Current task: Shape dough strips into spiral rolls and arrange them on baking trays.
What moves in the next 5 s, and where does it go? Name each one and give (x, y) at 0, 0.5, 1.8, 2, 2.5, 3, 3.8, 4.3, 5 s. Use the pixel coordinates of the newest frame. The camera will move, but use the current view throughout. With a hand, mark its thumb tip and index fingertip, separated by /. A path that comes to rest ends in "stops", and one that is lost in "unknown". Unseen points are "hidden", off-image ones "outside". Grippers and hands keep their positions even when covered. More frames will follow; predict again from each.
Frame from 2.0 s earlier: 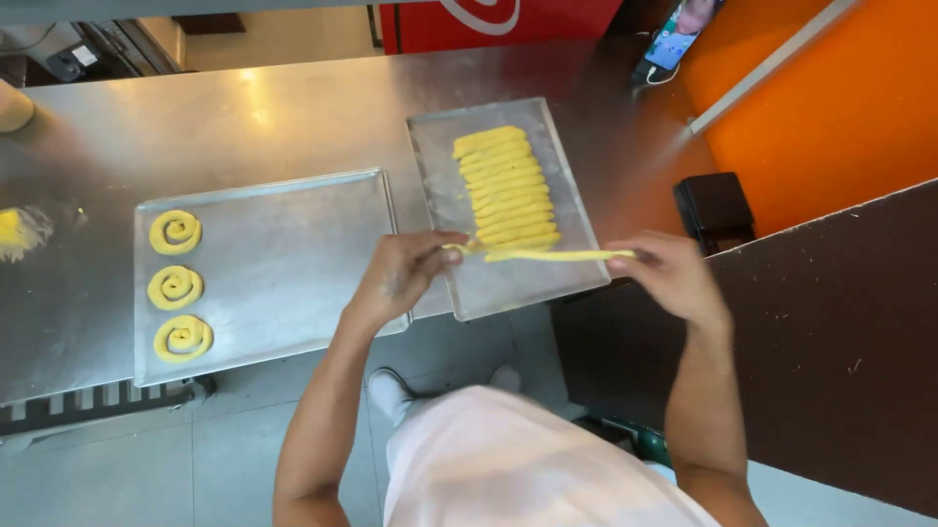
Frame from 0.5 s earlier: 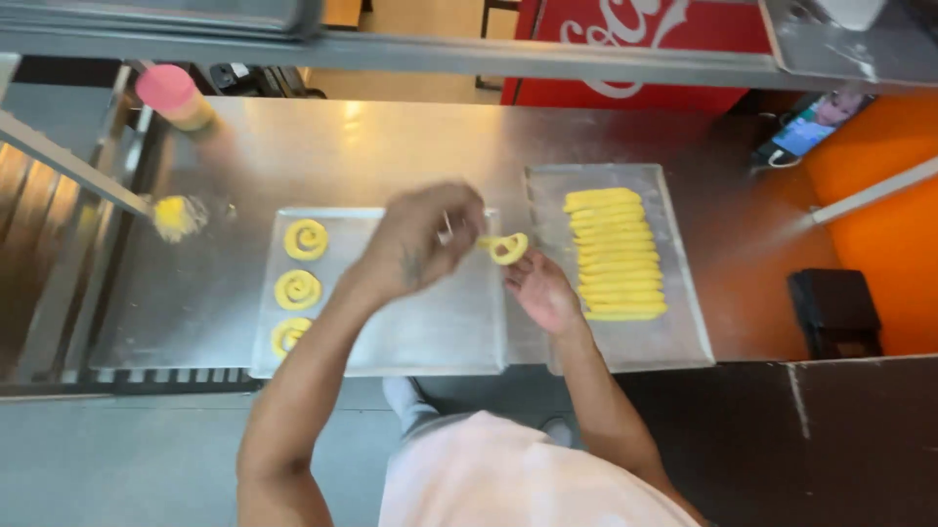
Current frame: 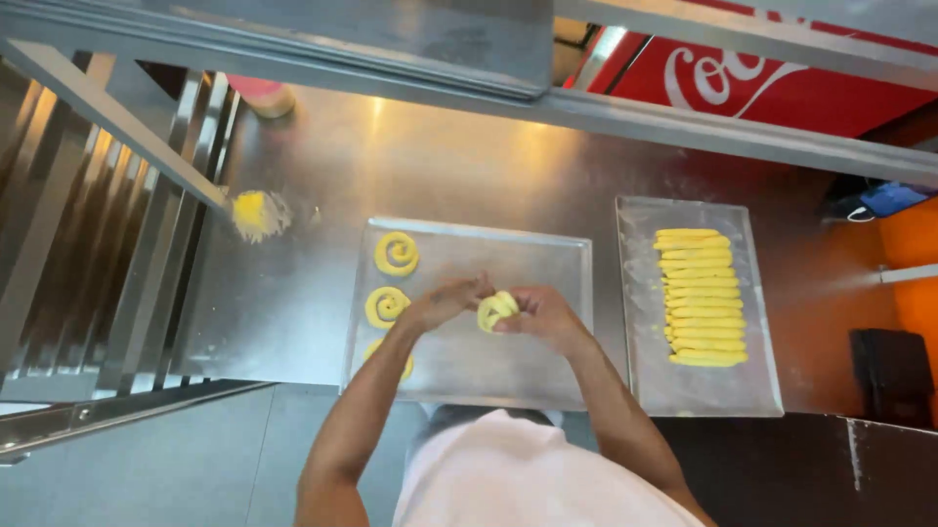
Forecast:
yellow dough strip: (497, 310) (458, 267) (458, 262) (458, 258) (445, 259) stops
yellow dough strip: (706, 362) (706, 362) (706, 362) (706, 362) (706, 362) (752, 378) (825, 434) (826, 415) (767, 406)
left hand: (486, 274)/(497, 298) (459, 256)/(453, 250) (445, 256)/(455, 238) (482, 266)/(477, 254) (679, 354)/(663, 345) (708, 368)/(706, 355) (740, 431)/(752, 416) (722, 404)/(738, 385) (630, 390)/(634, 383)
right hand: (495, 331)/(496, 314) (454, 265)/(458, 257) (477, 287)/(480, 253) (583, 320)/(584, 301) (732, 363)/(745, 347) (799, 388)/(795, 375) (890, 460)/(888, 448) (911, 445)/(922, 419) (916, 439)/(912, 429)

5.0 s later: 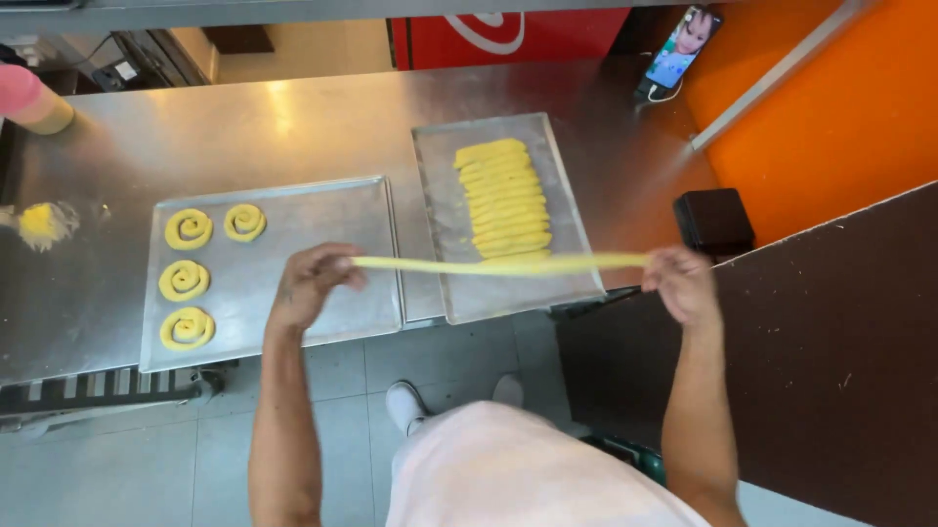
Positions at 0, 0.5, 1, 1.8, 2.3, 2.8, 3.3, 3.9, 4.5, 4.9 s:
yellow dough strip: (501, 266) (494, 270) (436, 231) (218, 208) (254, 226) (300, 218) (305, 216) (297, 209) stops
left hand: (347, 277)/(354, 271) (339, 289)/(340, 280) (277, 240)/(277, 235) (119, 169)/(108, 162) (232, 187)/(269, 220) (300, 210)/(300, 208) (294, 210)/(289, 185) (266, 214)/(272, 190) (220, 223)/(227, 210) (226, 228)/(227, 210)
right hand: (660, 267)/(656, 258) (637, 262)/(635, 254) (575, 235)/(578, 231) (272, 204)/(265, 200) (228, 229)/(235, 216) (288, 212)/(298, 206) (321, 238)/(330, 222) (298, 224)/(307, 190) (232, 239)/(230, 203) (234, 241)/(241, 198)

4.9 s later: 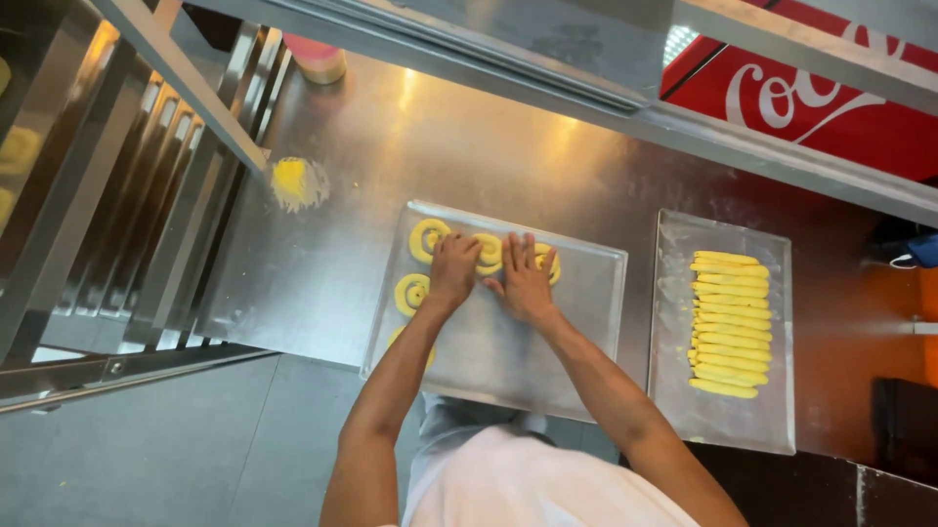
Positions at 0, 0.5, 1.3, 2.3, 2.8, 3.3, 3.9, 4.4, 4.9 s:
yellow dough strip: (723, 388) (723, 388) (732, 389) (775, 451) (810, 480) (710, 439) (718, 427) (744, 398) (738, 397)
left hand: (475, 262)/(484, 246) (531, 293)/(529, 270) (714, 390)/(708, 375) (751, 444)/(756, 428) (781, 464)/(794, 452) (633, 407)/(631, 393) (573, 393)/(576, 387) (641, 388)/(640, 377) (738, 427)/(731, 413)
right hand: (482, 281)/(503, 241) (629, 340)/(639, 322) (753, 407)/(769, 400) (819, 466)/(820, 453) (868, 504)/(866, 483) (798, 491)/(799, 480) (855, 522)/(857, 514) (846, 456)/(846, 447) (790, 407)/(792, 400)

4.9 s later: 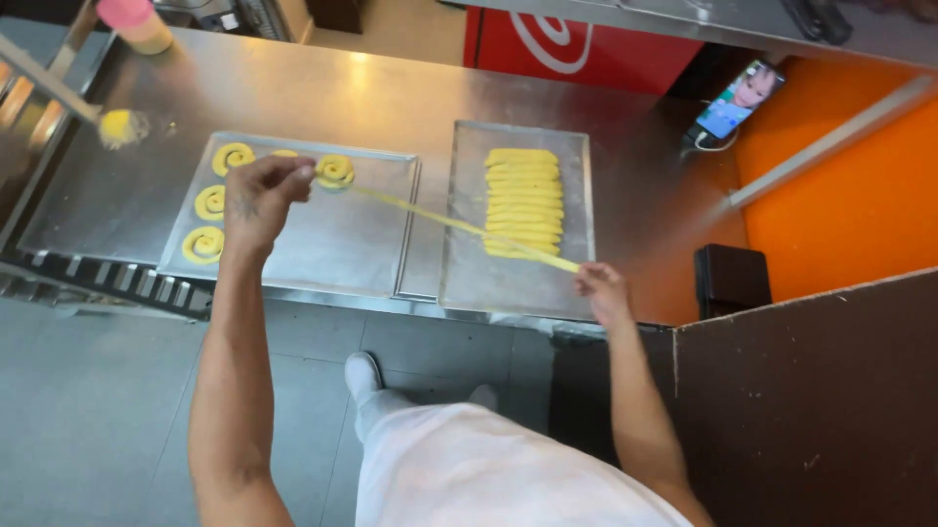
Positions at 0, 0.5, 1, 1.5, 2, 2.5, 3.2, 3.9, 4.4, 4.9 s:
yellow dough strip: (454, 222) (405, 150) (238, 160) (371, 189) (384, 179) (378, 181) (370, 173) (379, 181) stops
left hand: (320, 170)/(316, 161) (275, 9)/outside (230, 109)/(241, 112) (354, 166)/(380, 191) (387, 173)/(389, 171) (371, 174)/(376, 154) (354, 206)/(365, 188) (360, 187)/(361, 162) (436, 246)/(438, 226) (488, 267)/(479, 239)
right hand: (581, 269)/(584, 263) (447, 279)/(438, 251) (244, 196)/(259, 167) (351, 184)/(360, 175) (382, 184)/(390, 181) (390, 197)/(399, 177) (374, 203)/(383, 173) (405, 168)/(412, 151) (564, 279)/(576, 272) (526, 255)/(534, 244)

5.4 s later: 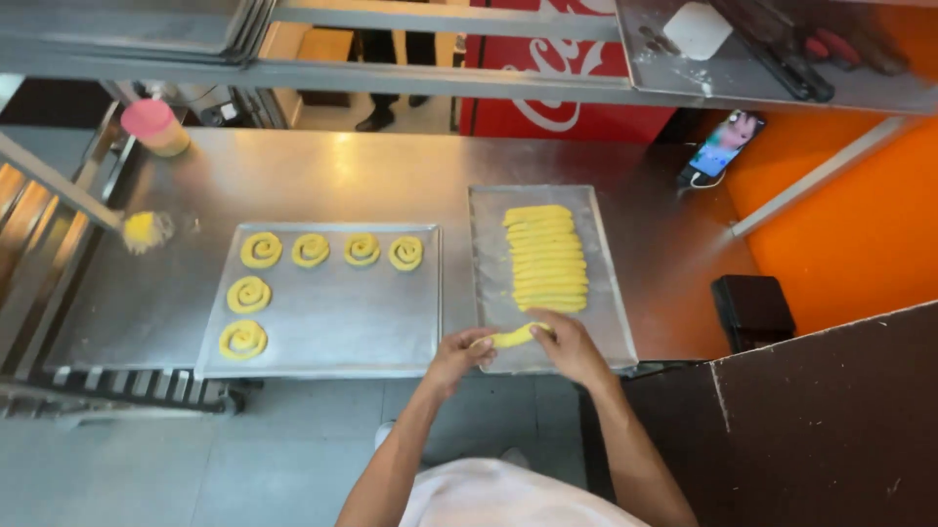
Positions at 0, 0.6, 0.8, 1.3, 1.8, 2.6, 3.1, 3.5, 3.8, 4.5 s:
yellow dough strip: (511, 337) (540, 351) (551, 331) (556, 349) (585, 290) (521, 329) (513, 313) (473, 283) (400, 312) (222, 277)
left hand: (492, 341)/(493, 332) (505, 349)/(513, 335) (458, 321)/(470, 318) (451, 318)/(463, 306) (487, 302)/(504, 290) (372, 320)/(374, 317) (366, 329)/(368, 323) (323, 281)/(322, 271) (321, 225)/(319, 207) (133, 251)/(136, 248)
right hand: (535, 331)/(524, 315) (574, 357)/(575, 342) (639, 358)/(643, 347) (650, 364)/(651, 355) (651, 338)/(651, 317) (678, 371)/(679, 369) (675, 339)/(678, 325) (630, 306)/(633, 298) (518, 299)/(516, 292) (201, 296)/(209, 262)

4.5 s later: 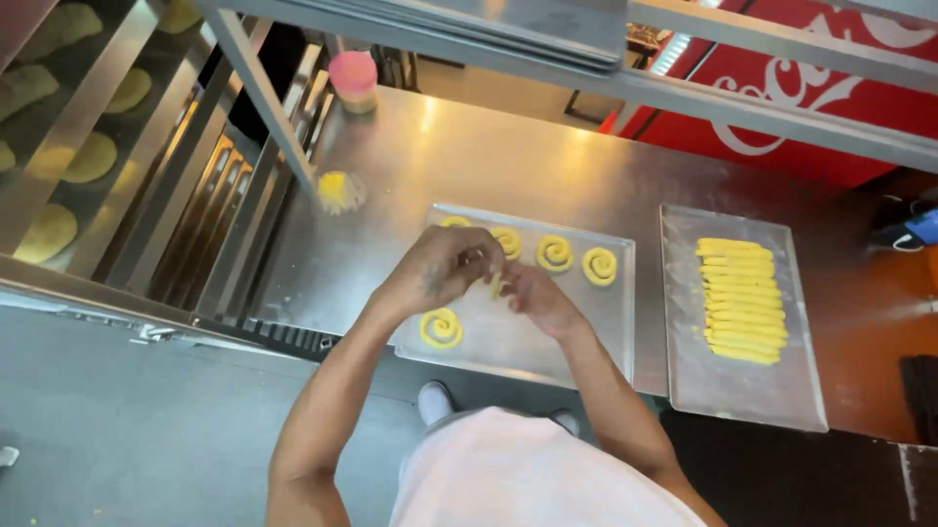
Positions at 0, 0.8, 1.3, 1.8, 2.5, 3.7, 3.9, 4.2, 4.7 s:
yellow dough strip: (497, 280) (502, 299) (496, 289) stops
yellow dough strip: (744, 356) (744, 356) (744, 356) (744, 356) (744, 356) (711, 418) (738, 392) (788, 420) (843, 434)
left hand: (490, 260)/(498, 259) (503, 293)/(497, 285) (488, 282)/(493, 264) (473, 286)/(484, 274) (645, 340)/(650, 328) (686, 405)/(690, 388) (700, 381)/(709, 369) (737, 395)/(751, 381) (774, 407)/(782, 394)
right hand: (508, 307)/(488, 262) (506, 297)/(506, 288) (518, 325)/(527, 307) (499, 307)/(514, 273) (704, 354)/(708, 347) (708, 415)/(706, 404) (751, 401)/(753, 387) (802, 424)/(803, 405) (890, 455)/(882, 427)

